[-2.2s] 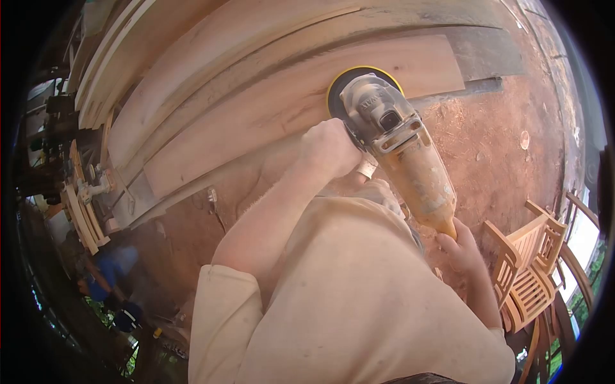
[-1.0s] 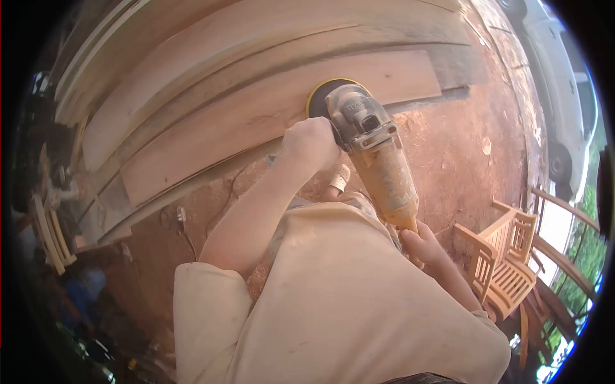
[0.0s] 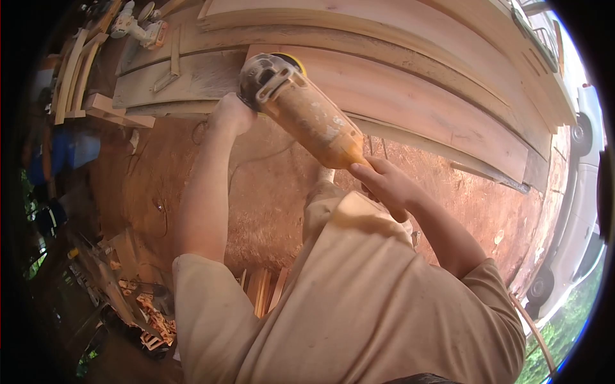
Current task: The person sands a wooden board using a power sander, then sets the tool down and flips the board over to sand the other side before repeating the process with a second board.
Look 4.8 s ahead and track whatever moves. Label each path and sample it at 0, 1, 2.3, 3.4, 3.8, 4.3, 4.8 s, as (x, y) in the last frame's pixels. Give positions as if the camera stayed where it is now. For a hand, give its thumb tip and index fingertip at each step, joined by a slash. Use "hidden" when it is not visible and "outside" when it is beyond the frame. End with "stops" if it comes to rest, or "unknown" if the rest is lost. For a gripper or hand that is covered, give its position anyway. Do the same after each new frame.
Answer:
yellow power sander: (303, 113) (450, 166) (499, 209) (375, 121) (409, 135) (457, 167) (455, 166)
left hand: (246, 106)/(244, 104) (419, 149)/(407, 149) (497, 174)/(495, 170) (316, 104)/(305, 100) (363, 116)/(348, 114) (435, 147)/(419, 139) (434, 129)/(425, 123)
right hand: (352, 164)/(353, 175) (470, 228)/(461, 229) (487, 253)/(474, 253) (422, 174)/(412, 173) (448, 192)/(442, 194) (474, 231)/(466, 225) (450, 234)/(443, 229)

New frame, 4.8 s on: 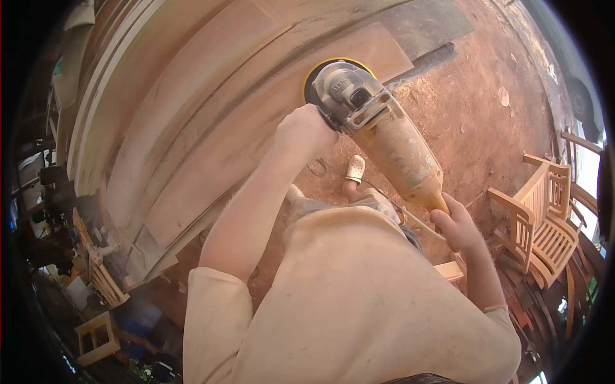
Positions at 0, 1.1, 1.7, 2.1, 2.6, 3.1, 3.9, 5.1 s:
yellow power sander: (384, 136) (313, 180) (200, 239) (176, 239) (217, 205) (329, 142) (468, 87) (270, 194)
left hand: (328, 126)/(319, 125) (261, 170)/(258, 169) (181, 246)/(181, 246) (164, 243)/(164, 242) (192, 216)/(193, 215) (277, 142)/(268, 146) (436, 60)/(416, 49) (236, 202)/(226, 196)
right hand: (432, 211)/(427, 201) (361, 243)/(361, 236) (241, 266)/(250, 253) (201, 266)/(211, 253) (278, 244)/(284, 231) (400, 203)/(395, 187) (495, 157)/(484, 151) (328, 232)/(335, 224)

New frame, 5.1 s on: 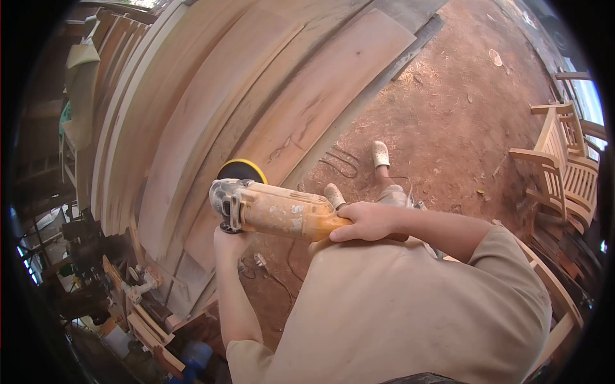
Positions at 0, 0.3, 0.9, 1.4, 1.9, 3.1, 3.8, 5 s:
yellow power sander: (279, 211) (290, 192) (394, 98) (433, 66) (366, 122) (422, 90) (396, 115) (282, 185)
left hand: (252, 225)/(243, 221) (261, 205)/(252, 205) (351, 84)/(332, 90) (398, 45)/(376, 39) (318, 126)/(313, 125) (381, 65)/(364, 67) (354, 105)/(341, 111) (254, 209)/(249, 210)
right hand: (333, 233)/(344, 225) (347, 218)/(361, 215) (446, 145)/(437, 149) (467, 111)/(455, 125) (436, 156)/(429, 163) (465, 140)/(451, 144) (458, 161)/(444, 162) (346, 193)/(354, 193)

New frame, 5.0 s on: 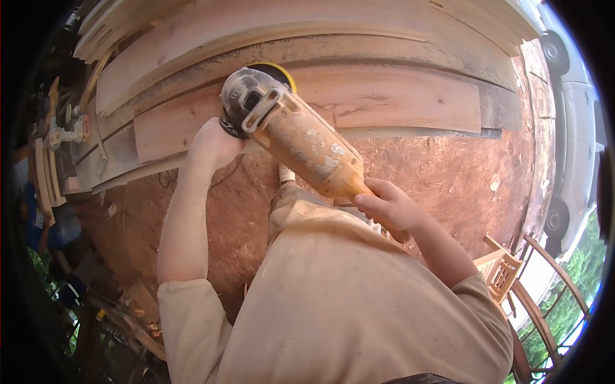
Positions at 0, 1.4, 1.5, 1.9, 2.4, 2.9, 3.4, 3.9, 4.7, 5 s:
yellow power sander: (296, 137) (490, 157) (494, 157) (476, 156) (308, 127) (182, 141) (158, 150) (209, 134) (369, 128) (426, 136)
left hand: (244, 136)/(235, 132) (472, 113)/(464, 105) (478, 112)/(472, 103) (455, 108)/(454, 102) (247, 116)/(244, 114) (152, 146)/(151, 146) (140, 157)/(136, 150) (172, 135)/(173, 137) (324, 102)/(307, 102) (388, 99)/(370, 93)
right hand: (354, 196)/(351, 198) (492, 208)/(477, 205) (494, 205)/(478, 203) (477, 210)/(456, 205) (359, 192)/(353, 198) (221, 179)/(235, 186) (173, 179)/(192, 178) (252, 179)/(262, 188) (407, 202)/(397, 204) (444, 211)/(429, 205)

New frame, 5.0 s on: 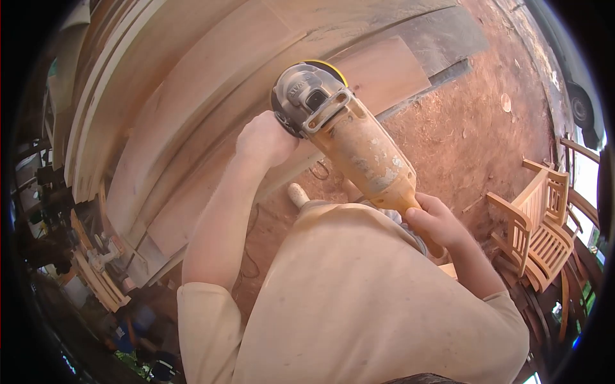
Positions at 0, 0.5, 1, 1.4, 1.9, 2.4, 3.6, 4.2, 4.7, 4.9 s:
yellow power sander: (353, 142) (412, 105) (438, 103) (346, 144) (204, 226) (183, 244) (366, 122) (432, 103) (317, 161) (256, 195)
left hand: (295, 132)/(281, 132) (349, 76)/(345, 74) (399, 47)/(392, 37) (293, 117)/(285, 111) (179, 228)/(180, 229) (164, 247)/(161, 247) (296, 97)/(293, 90) (381, 45)/(376, 43) (261, 139)/(255, 134) (215, 185)/(211, 182)
right hand: (407, 212)/(396, 207) (449, 177)/(434, 184) (448, 169)/(428, 171) (383, 217)/(374, 220) (250, 257)/(258, 252) (218, 270)/(223, 258) (414, 208)/(402, 192) (452, 180)/(437, 176) (363, 241)/(356, 226) (316, 258)/(314, 242)

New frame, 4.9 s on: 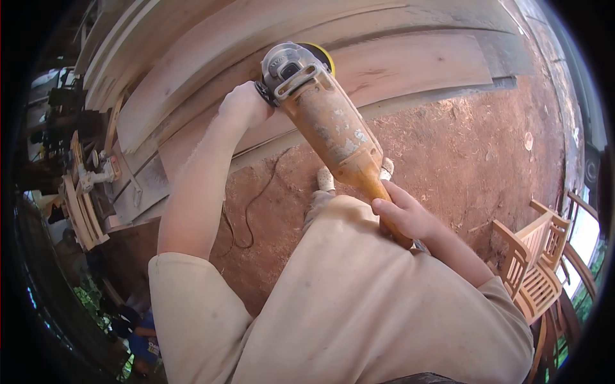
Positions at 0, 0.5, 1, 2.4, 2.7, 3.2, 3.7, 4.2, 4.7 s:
yellow power sander: (322, 117) (209, 158) (197, 184) (489, 111) (502, 109) (423, 117) (228, 154) (190, 182) (261, 161)
left hand: (273, 100)/(266, 99) (173, 154)/(173, 157) (176, 185)/(172, 183) (460, 73)/(443, 61) (480, 55)/(469, 47) (370, 79)/(363, 71) (191, 157)/(189, 152) (168, 190)/(163, 187) (219, 172)/(216, 168)
right hand: (374, 198)/(368, 186) (250, 204)/(259, 203) (231, 219)/(243, 208) (501, 187)/(487, 179) (505, 175)/(492, 169) (444, 197)/(431, 189) (283, 195)/(283, 195) (225, 210)/(237, 210) (326, 201)/(332, 204)

